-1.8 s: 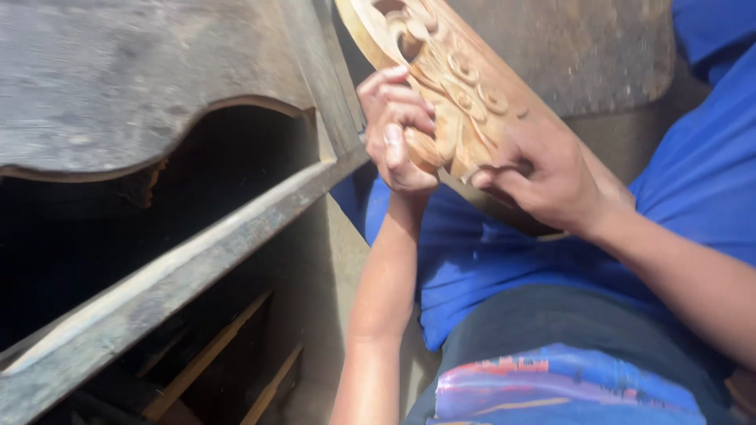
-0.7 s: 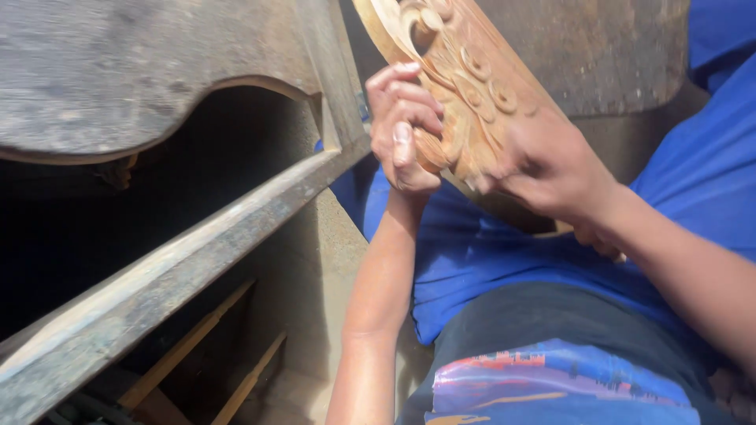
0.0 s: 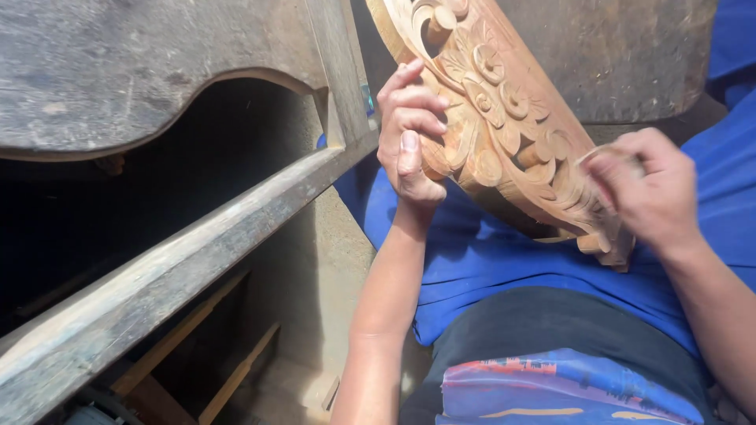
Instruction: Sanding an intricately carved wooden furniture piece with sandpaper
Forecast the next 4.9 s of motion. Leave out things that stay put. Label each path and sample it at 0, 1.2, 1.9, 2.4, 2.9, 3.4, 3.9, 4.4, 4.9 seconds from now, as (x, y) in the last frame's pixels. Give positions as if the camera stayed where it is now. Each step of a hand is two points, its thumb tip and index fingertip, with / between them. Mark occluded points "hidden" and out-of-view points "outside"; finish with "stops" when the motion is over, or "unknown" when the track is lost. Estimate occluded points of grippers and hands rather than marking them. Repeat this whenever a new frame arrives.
carved wooden furniture panel: (487, 104) (468, 98) (466, 98) (456, 99) (469, 88) (446, 71) (466, 90) (454, 83) (442, 68)
folded piece of sandpaper: (600, 159) (472, 177) (502, 108) (471, 149) (494, 141) (464, 115) (488, 148) (480, 146) (449, 110)
left hand: (408, 136)/(441, 138) (399, 136)/(417, 119) (402, 131)/(423, 116) (411, 121)/(431, 106) (415, 87)/(438, 43) (408, 82)/(434, 48) (422, 80)/(432, 53) (409, 82)/(417, 62) (411, 76)/(424, 76)
right hand: (590, 159)/(598, 165) (498, 158)/(475, 148) (499, 94)/(495, 98) (458, 159)/(481, 137) (470, 107)/(508, 105) (464, 142)/(508, 141) (479, 136)/(521, 143) (445, 105)/(486, 115) (445, 130)/(485, 126)

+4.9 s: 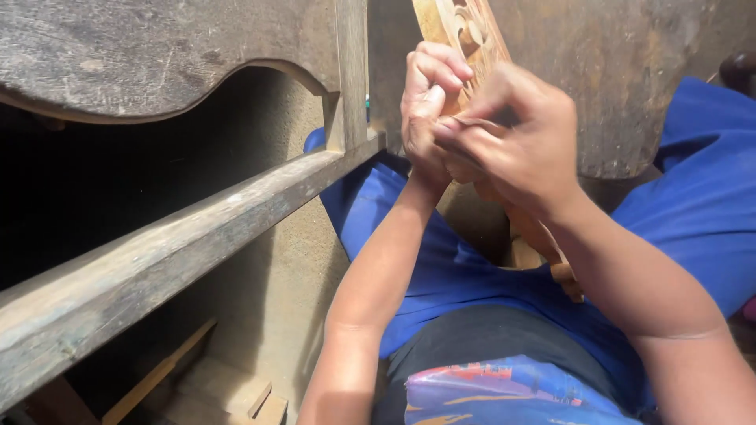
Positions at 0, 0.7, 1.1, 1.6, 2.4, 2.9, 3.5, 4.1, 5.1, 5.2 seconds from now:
carved wooden furniture panel: (472, 89) (507, 83) (510, 118) (512, 121) (503, 121) (534, 109) (492, 117) (494, 370) outside outside
folded piece of sandpaper: (463, 128) (501, 176) (526, 137) (531, 145) (508, 173) (533, 145) (563, 160) (500, 291) outside (491, 351)
left hand: (442, 89)/(453, 92) (458, 88)/(461, 85) (453, 87)/(454, 86) (456, 92)/(455, 93) (461, 87)/(464, 89) (481, 76)/(488, 78) (555, 207)/(511, 174) outside/(466, 285) outside outside
right hand: (456, 146)/(494, 150) (503, 177)/(511, 167) (506, 154)/(513, 156) (506, 159)/(518, 149) (497, 163)/(510, 164) (520, 158)/(546, 144) (565, 149)/(568, 156) (500, 280)/(495, 284) outside (472, 346)/(515, 361)

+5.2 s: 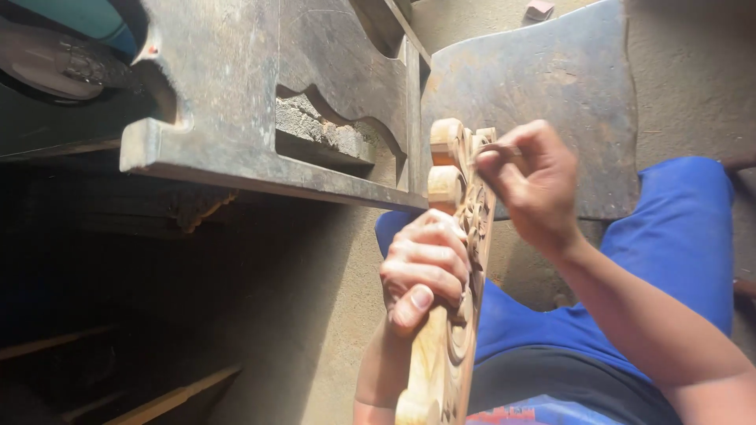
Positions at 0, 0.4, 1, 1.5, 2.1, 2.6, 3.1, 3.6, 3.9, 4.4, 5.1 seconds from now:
carved wooden furniture panel: (472, 236) (471, 167) (474, 178) (474, 197) (462, 188) (455, 189) (456, 190) (463, 188) (463, 202) (436, 210) (448, 223)
folded piece of sandpaper: (493, 153) (471, 113) (477, 106) (533, 136) (485, 104) (454, 121) (453, 112) (503, 133) (459, 168) (467, 182) (474, 218)
left hand: (429, 292)/(453, 307) (444, 251)/(463, 281) (449, 260)/(470, 289) (428, 346)/(467, 365) (413, 325)/(449, 350) (414, 320)/(445, 348) (408, 318)/(445, 348) (413, 317)/(444, 345) (425, 322)/(452, 350) (360, 327)/(386, 344) (438, 321)/(420, 267)
right hand: (484, 150)/(506, 161) (459, 122)/(486, 126) (460, 109)/(492, 121) (535, 133)/(539, 137) (459, 101)/(483, 101) (446, 119)/(472, 122) (432, 100)/(466, 103) (496, 123)/(517, 134) (449, 156)/(482, 162) (466, 175)/(476, 187) (475, 218)/(484, 225)

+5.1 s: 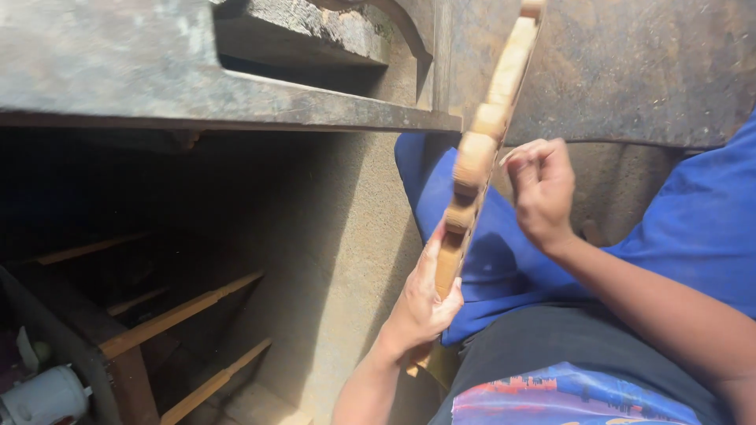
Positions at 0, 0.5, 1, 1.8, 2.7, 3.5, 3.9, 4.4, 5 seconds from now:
carved wooden furniture panel: (478, 165) (511, 153) (485, 151) (476, 150) (467, 154) (471, 154) (460, 152) (464, 152) (471, 147)
folded piece of sandpaper: (514, 157) (541, 132) (515, 150) (488, 143) (483, 137) (526, 91) (522, 110) (513, 114) (493, 91)
left hand: (456, 284)/(440, 223) (516, 200)/(492, 133) (496, 189)/(476, 145) (495, 188)/(481, 137) (483, 189)/(461, 143) (453, 177)/(434, 155) (441, 181)/(423, 159) (439, 188)/(423, 167) (449, 179)/(430, 169)
right hand: (516, 158)/(525, 166) (525, 119)/(547, 131) (507, 124)/(538, 142) (483, 132)/(518, 145) (476, 119)/(510, 139) (525, 70)/(542, 89) (512, 96)/(523, 103) (504, 109)/(510, 110) (473, 95)/(492, 91)

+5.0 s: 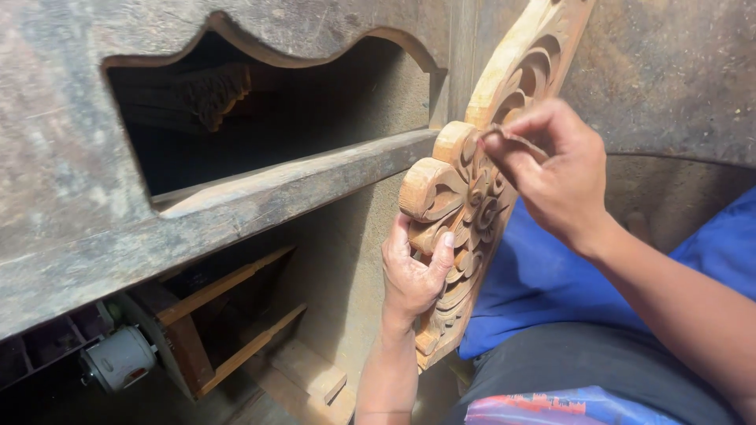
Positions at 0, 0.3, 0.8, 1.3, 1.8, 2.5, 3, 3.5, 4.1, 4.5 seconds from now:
carved wooden furniture panel: (477, 198) (471, 192) (456, 209) (466, 196) (450, 212) (450, 213) (456, 216) (450, 206) (451, 208) (445, 213)
folded piece of sandpaper: (502, 142) (493, 182) (457, 157) (499, 196) (431, 148) (447, 181) (454, 174) (456, 162) (445, 119) (447, 155)
left hand: (449, 238)/(432, 219) (443, 235)/(421, 204) (438, 232)/(415, 199) (438, 231)/(416, 199) (438, 231)/(412, 235) (437, 232)/(411, 233) (437, 235)/(420, 211) (436, 234)/(415, 233) (436, 233)/(410, 241) (434, 233)/(410, 240)
right hand: (479, 145)/(501, 143) (473, 175)/(492, 178) (452, 158)/(465, 160) (486, 189)/(493, 189) (425, 151)/(444, 156) (438, 159)/(445, 168) (438, 156)/(449, 159) (439, 144)/(460, 158) (437, 119)/(470, 143) (431, 135)/(459, 156)

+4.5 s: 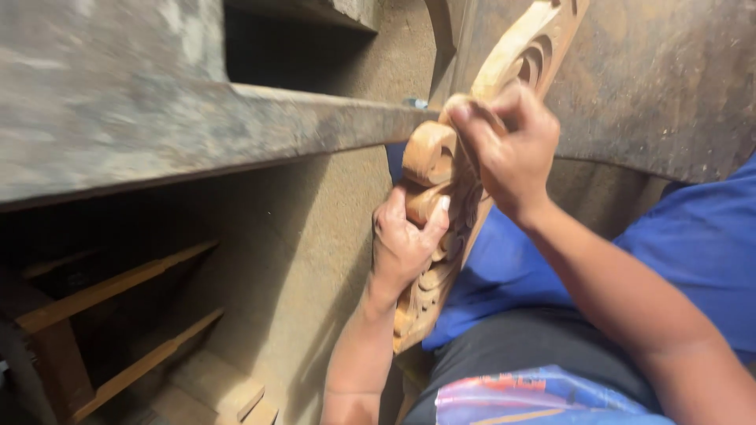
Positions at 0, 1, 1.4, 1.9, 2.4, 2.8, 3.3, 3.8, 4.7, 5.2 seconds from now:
carved wooden furniture panel: (458, 179) (468, 171) (460, 176) (472, 181) (488, 193) (522, 278) (534, 253) (532, 203) (521, 210) (535, 201)
folded piece of sandpaper: (475, 116) (476, 73) (476, 116) (493, 103) (633, 138) (654, 177) (675, 215) (582, 138) (568, 123) (560, 148)
left hand: (446, 199)/(416, 208) (437, 208)/(419, 194) (445, 201)/(417, 213) (446, 201)/(412, 220) (461, 213)/(449, 199) (459, 332)/(451, 297) (474, 309)/(464, 276) (508, 210)/(489, 187) (495, 212)/(473, 188) (471, 191)/(495, 169)
right hand: (461, 92)/(487, 117) (458, 75)/(487, 95) (464, 101)/(494, 124) (484, 63)/(513, 87) (643, 108)/(655, 124) (619, 176)/(632, 190) (688, 190)/(697, 211) (572, 128)/(591, 139) (568, 105)/(592, 126) (566, 116)/(586, 140)

